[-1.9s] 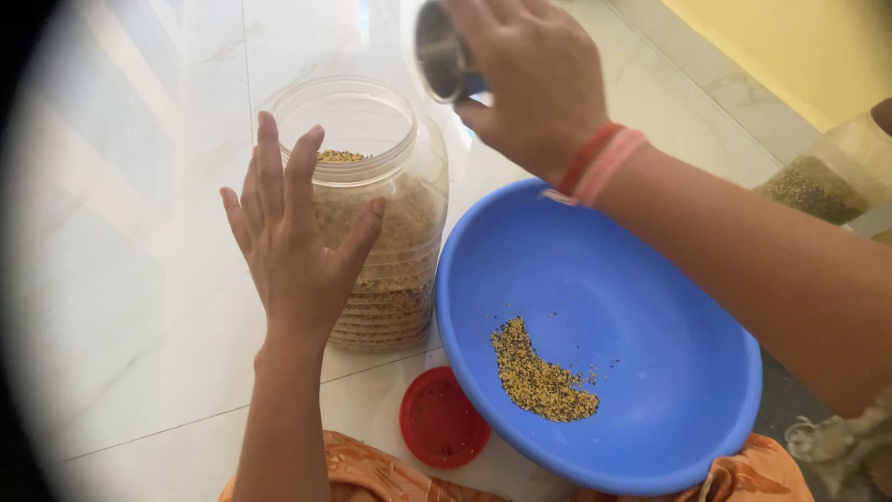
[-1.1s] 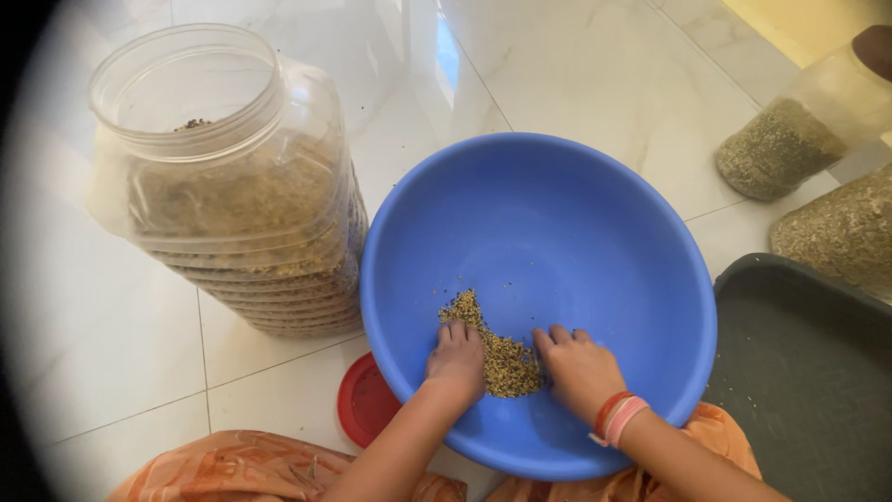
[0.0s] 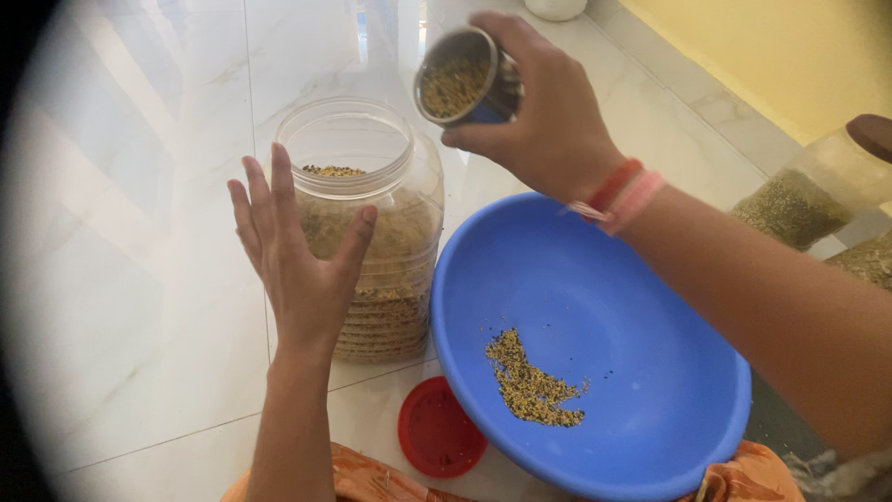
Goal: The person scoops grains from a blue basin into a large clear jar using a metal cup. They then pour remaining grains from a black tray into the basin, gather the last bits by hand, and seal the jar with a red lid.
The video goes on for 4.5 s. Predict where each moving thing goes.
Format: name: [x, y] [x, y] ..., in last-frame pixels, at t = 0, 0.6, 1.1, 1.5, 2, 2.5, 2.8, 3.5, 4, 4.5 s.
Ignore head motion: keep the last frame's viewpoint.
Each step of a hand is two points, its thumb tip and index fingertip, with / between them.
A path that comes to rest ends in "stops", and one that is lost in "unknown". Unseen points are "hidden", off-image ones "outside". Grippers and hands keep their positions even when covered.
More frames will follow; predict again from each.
small steel cup: [468, 79] [501, 117] [589, 388] [544, 389] [545, 336] [421, 97] [321, 46] [710, 303] [771, 369] [773, 383]
black plastic tray: [783, 425] [783, 425] [783, 425] [783, 425] [783, 425] [783, 425] [783, 425] [783, 425] [783, 425] [769, 481]
left hand: [376, 210]/[277, 145] [364, 220]/[296, 160] [522, 355]/[516, 311] [502, 390]/[507, 357] [540, 317]/[549, 299] [385, 227]/[268, 158] [385, 225]/[271, 159] [604, 343]/[579, 256] [800, 415]/[726, 317] [816, 426]/[753, 365]
right hand: [443, 140]/[467, 23] [481, 166]/[506, 78] [600, 412]/[583, 359] [547, 415]/[547, 371] [530, 363]/[538, 317] [418, 155]/[412, 40] [331, 101]/[287, 72] [704, 331]/[702, 272] [856, 386]/[798, 353] outside

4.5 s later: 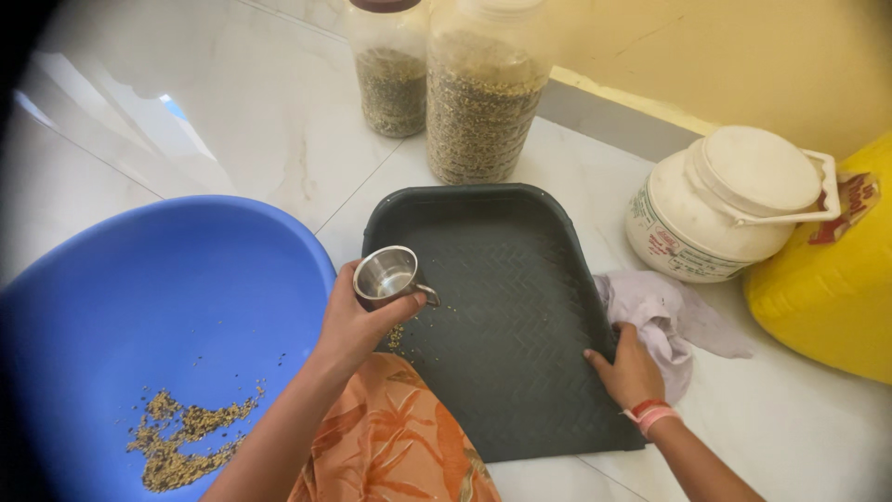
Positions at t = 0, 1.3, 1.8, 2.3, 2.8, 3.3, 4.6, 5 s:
small steel cup: [389, 279] [280, 189] [97, 330] [107, 346] [125, 331] [349, 269] [495, 292] [482, 282]
black plastic tray: [502, 321] [551, 202] [265, 235] [105, 161] [113, 152] [452, 190] [537, 257] [542, 300]
left hand: [419, 300]/[383, 267] [324, 207]/[259, 173] [149, 343]/[54, 316] [149, 358]/[62, 332] [170, 342]/[80, 314] [379, 297]/[323, 247] [517, 320]/[478, 274] [502, 309]/[465, 264]
right hand: [588, 351]/[615, 329] [698, 106]/[727, 86] [360, 149]/[380, 129] [276, 137]/[301, 125] [340, 148]/[372, 150] [573, 233]/[592, 231] [598, 345]/[656, 321] [521, 309]/[551, 282]

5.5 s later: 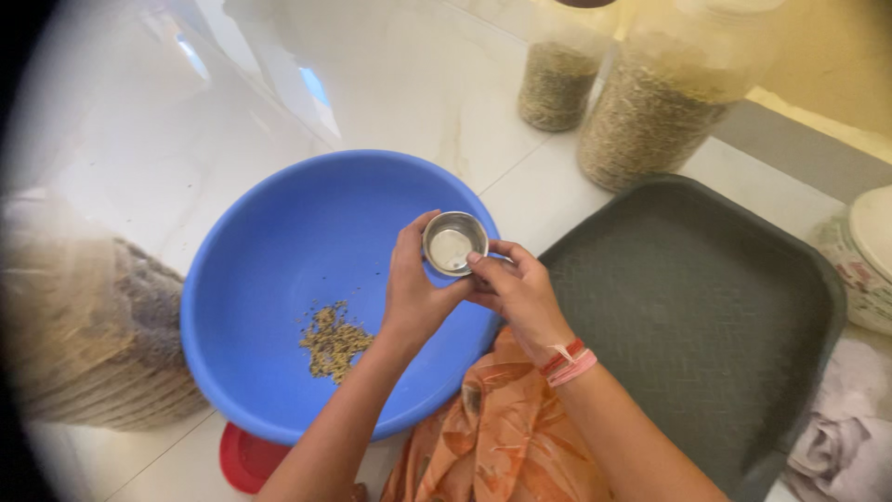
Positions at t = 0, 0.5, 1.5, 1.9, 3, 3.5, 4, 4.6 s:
small steel cup: [456, 245] [352, 314] [358, 326] [356, 336] [323, 317] stops
blue plastic basin: [339, 296] [377, 286] [416, 219] [401, 249] [384, 269] [376, 279] stops
left hand: [474, 277]/[438, 218] [255, 357]/[204, 359] [287, 371]/[285, 348] [289, 371]/[289, 369] [261, 351]/[208, 324] [274, 352]/[287, 321] [274, 356]/[292, 329] [269, 359]/[285, 326]
right hand: [480, 256]/[481, 246] [416, 307]/[407, 301] [432, 313]/[430, 299] [416, 328]/[427, 301] [383, 361]/[392, 337] [346, 359]/[357, 341] [366, 326]/[367, 322] [379, 302]/[372, 303]

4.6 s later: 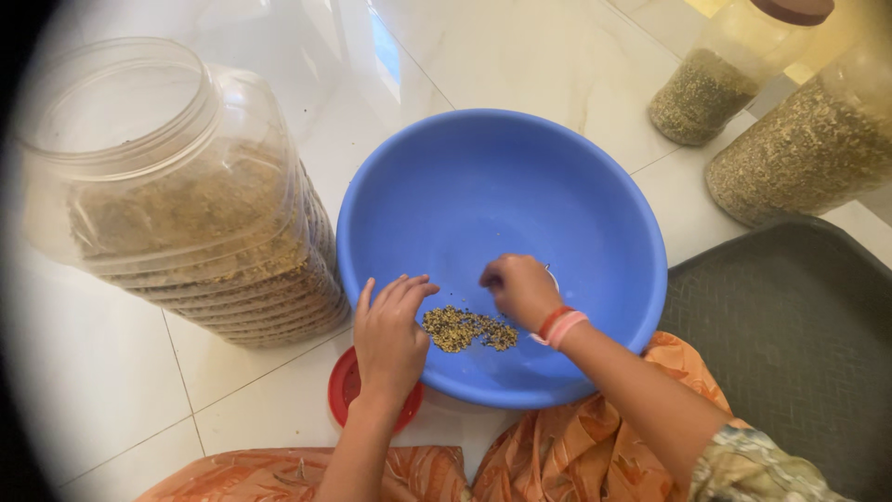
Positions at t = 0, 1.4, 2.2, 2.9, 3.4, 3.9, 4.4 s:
right hand: [497, 284]/[487, 283] [535, 292]/[532, 287] [466, 343]/[473, 336] [446, 312]/[446, 317] [538, 298]/[533, 297] [473, 319]/[489, 301] [426, 301]/[418, 264]

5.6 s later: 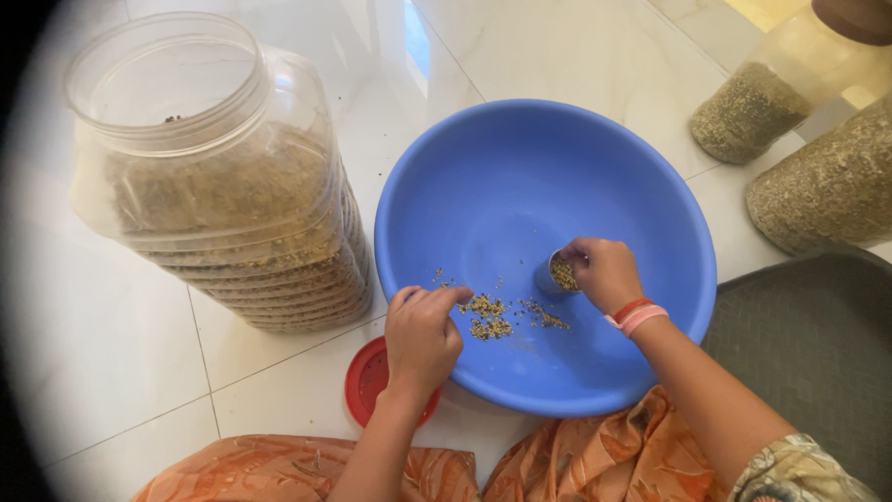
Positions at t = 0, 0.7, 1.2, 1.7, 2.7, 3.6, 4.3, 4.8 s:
small steel cup: [559, 275] [513, 188] [128, 56] [459, 81] [800, 389] [836, 404] stops
blue plastic basin: [545, 257] [558, 278] [558, 278] [558, 278] [558, 278] [528, 233] [577, 184] [700, 17]
left hand: [442, 313]/[466, 294] [385, 261]/[366, 211] [290, 144]/[93, 33] [311, 182]/[192, 71] [696, 332]/[724, 262] [406, 316]/[390, 299] [415, 318]/[401, 291] [387, 222]/[390, 205]
right hand: [575, 259]/[564, 254] [498, 223]/[527, 152] [185, 18]/outside [444, 120]/[475, 30] [740, 357]/[842, 371] [491, 376]/[525, 295] [578, 293]/[562, 283] [490, 230]/[497, 205]

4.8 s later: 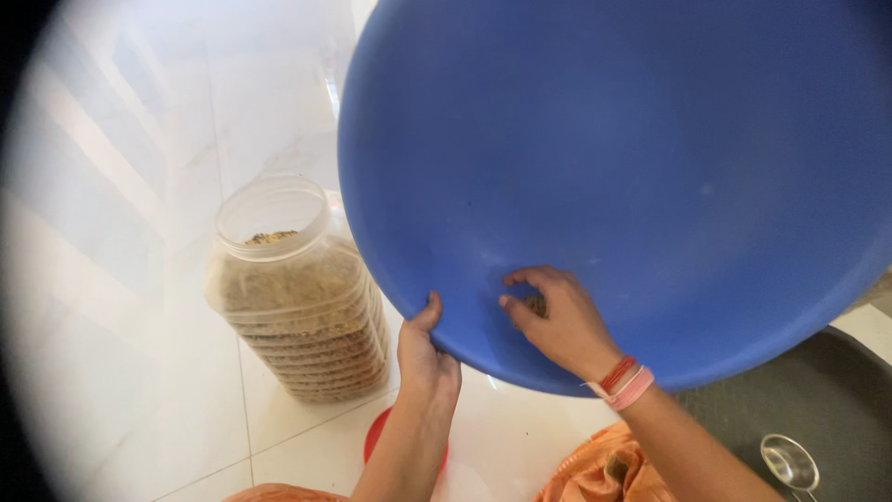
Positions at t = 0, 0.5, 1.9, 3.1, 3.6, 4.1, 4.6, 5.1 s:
blue plastic basin: [620, 174] [280, 15] [190, 35] [153, 41] [499, 102] [588, 257] stops
red jar lid: [397, 442] [397, 442] [397, 442] [397, 442] [397, 442] [397, 442] [397, 442] [430, 387]
left hand: [434, 292]/[434, 280] [186, 171]/[197, 169] [192, 193]/[190, 182] [191, 194]/[173, 184] [383, 171]/[372, 150] [476, 287]/[470, 282] [480, 343]/[422, 324] [453, 431]/[411, 340]
right hand: [507, 297]/[512, 279] [332, 191]/[335, 160] [316, 112]/[310, 116] [302, 284]/[288, 234] [494, 274]/[492, 204] [562, 385]/[549, 325] [573, 314]/[582, 281] [452, 372]/[459, 324]

